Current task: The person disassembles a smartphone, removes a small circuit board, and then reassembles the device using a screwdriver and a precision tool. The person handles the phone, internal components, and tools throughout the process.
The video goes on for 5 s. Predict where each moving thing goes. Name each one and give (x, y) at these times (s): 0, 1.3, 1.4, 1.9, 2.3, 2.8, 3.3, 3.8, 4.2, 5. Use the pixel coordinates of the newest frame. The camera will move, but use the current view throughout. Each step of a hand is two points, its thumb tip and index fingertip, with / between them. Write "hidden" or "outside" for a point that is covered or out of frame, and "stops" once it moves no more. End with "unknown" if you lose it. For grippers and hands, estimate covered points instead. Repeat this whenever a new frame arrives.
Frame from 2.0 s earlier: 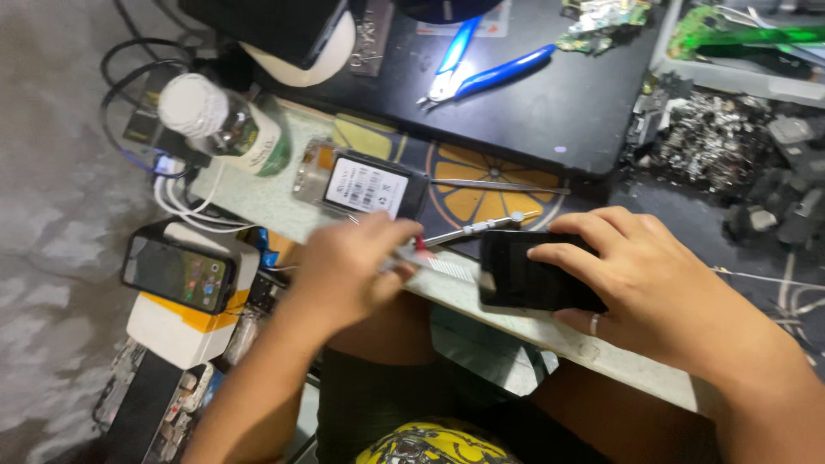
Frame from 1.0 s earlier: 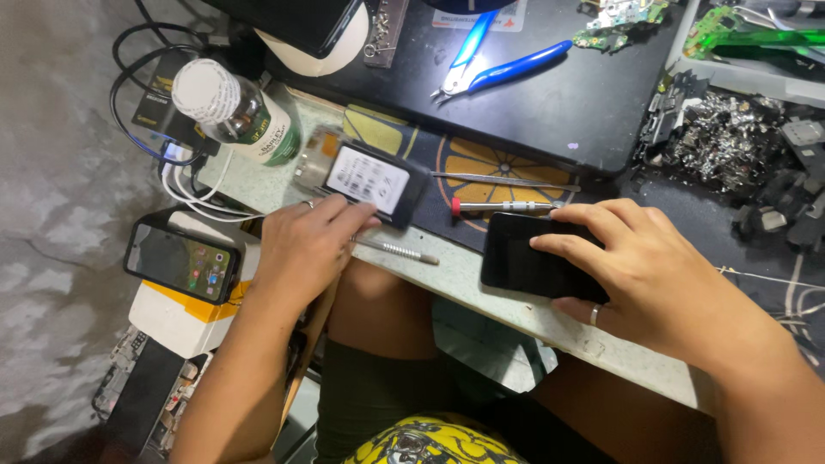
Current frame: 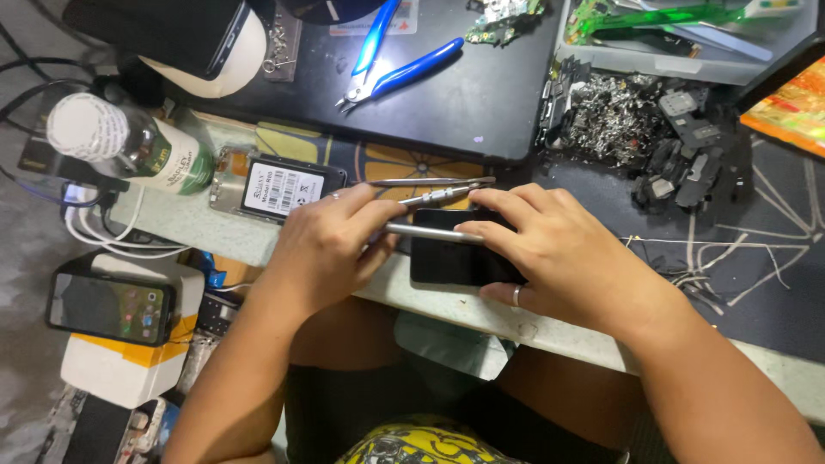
black smartphone: (490, 249) (495, 250) (496, 251) (495, 252) (494, 254) (489, 257) (482, 254) (481, 247) (503, 231) (492, 216)
silver precision knife: (415, 231) (398, 213) (378, 215) (301, 232) (295, 238) (296, 232) (302, 227) (302, 233) (345, 167) (390, 201)
left hand: (391, 235)/(400, 209) (410, 201)/(396, 186) (401, 203)/(392, 187) (341, 228)/(367, 190) (348, 216)/(364, 185) (350, 210)/(363, 185) (372, 199)/(366, 173) (379, 200)/(370, 186) (423, 171)/(417, 148) (458, 201)/(447, 185)
right hand: (497, 295)/(468, 229) (495, 293)/(465, 227) (496, 295)/(465, 220) (499, 300)/(483, 210) (501, 300)/(479, 214) (497, 298)/(471, 220) (494, 299)/(465, 218) (491, 294)/(472, 205) (506, 268)/(493, 189) (509, 255)/(499, 181)

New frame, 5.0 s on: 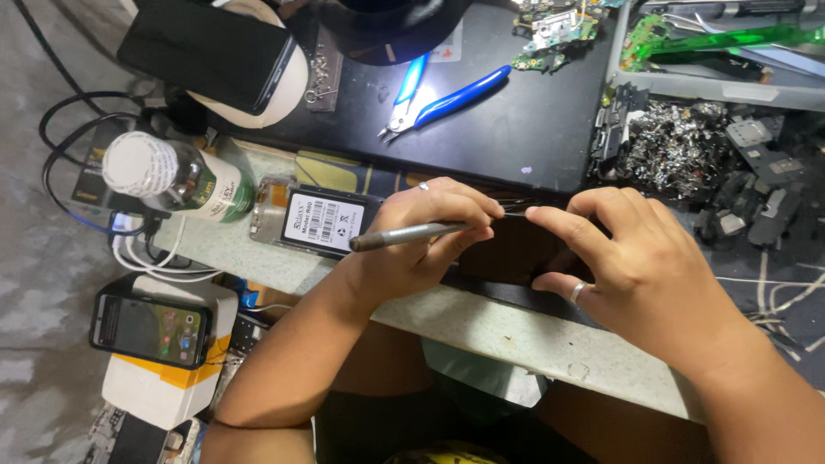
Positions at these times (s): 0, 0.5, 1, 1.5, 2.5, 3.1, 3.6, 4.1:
silver precision knife: (420, 232) (413, 258) (411, 259) (413, 261) (408, 266) (402, 247) (399, 218) (440, 306)
left hand: (492, 236)/(482, 220) (499, 240)/(484, 227) (495, 238)/(483, 227) (496, 239)/(481, 227) (493, 238)/(481, 230) (492, 239)/(482, 230) (486, 231)/(477, 220) (491, 250)/(495, 238)
right hand: (544, 288)/(536, 213) (545, 284)/(537, 215) (546, 280)/(535, 213) (547, 280)/(536, 214) (546, 278)/(535, 216) (546, 275)/(533, 217) (545, 269)/(533, 222) (546, 277)/(538, 216)

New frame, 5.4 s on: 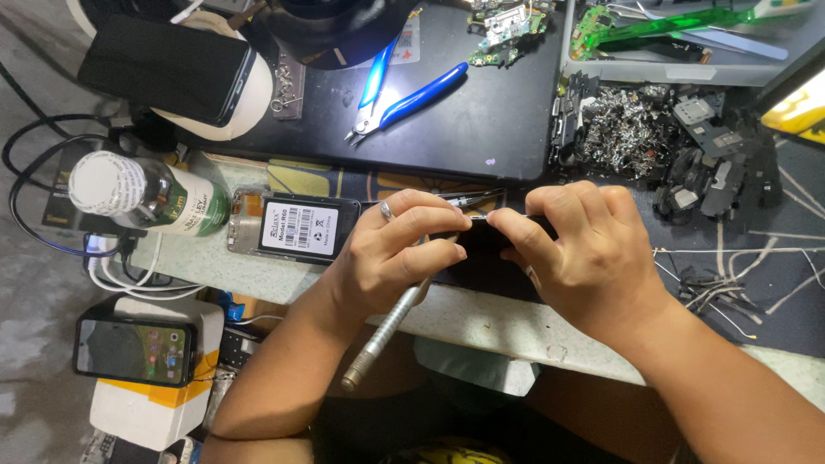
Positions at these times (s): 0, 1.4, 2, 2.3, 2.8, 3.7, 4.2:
black smartphone: (500, 238) (490, 234) (487, 234) (486, 236) (480, 248) (492, 231) (501, 228)
silver precision knife: (397, 314) (373, 302) (357, 286) (345, 249) (378, 264) (351, 261) (370, 223)
left hand: (448, 245)/(454, 243) (443, 237)/(425, 236) (434, 236)/(418, 231) (423, 234)/(413, 225) (434, 229)/(422, 226) (425, 219)/(412, 209) (437, 221)/(407, 197)
right hand: (510, 246)/(496, 213) (516, 259)/(498, 208) (511, 255)/(498, 210) (511, 255)/(496, 211) (504, 263)/(490, 222) (523, 228)/(530, 202) (532, 209)/(538, 185)

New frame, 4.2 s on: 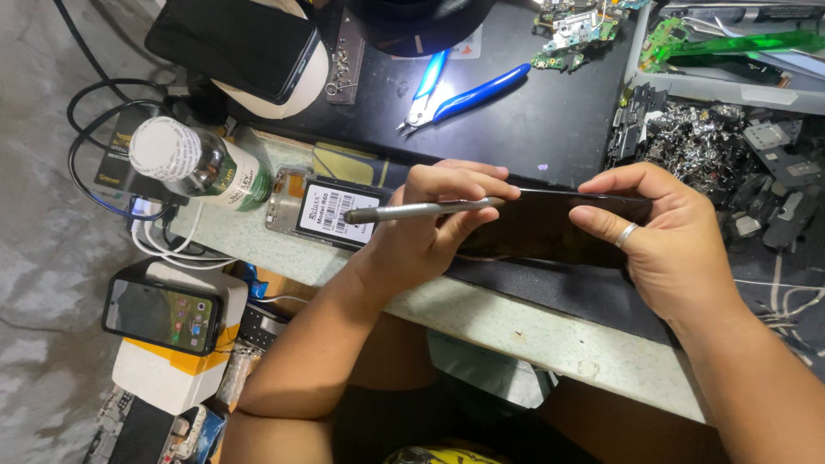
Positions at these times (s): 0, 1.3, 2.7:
black smartphone: (552, 228) (564, 208) (559, 223)
silver precision knife: (425, 209) (361, 168) (431, 189)
left hand: (492, 214)/(467, 187) (438, 173)/(405, 151) (505, 211)/(494, 183)
right hand: (580, 214)/(588, 190) (668, 157)/(633, 152) (586, 226)/(595, 188)

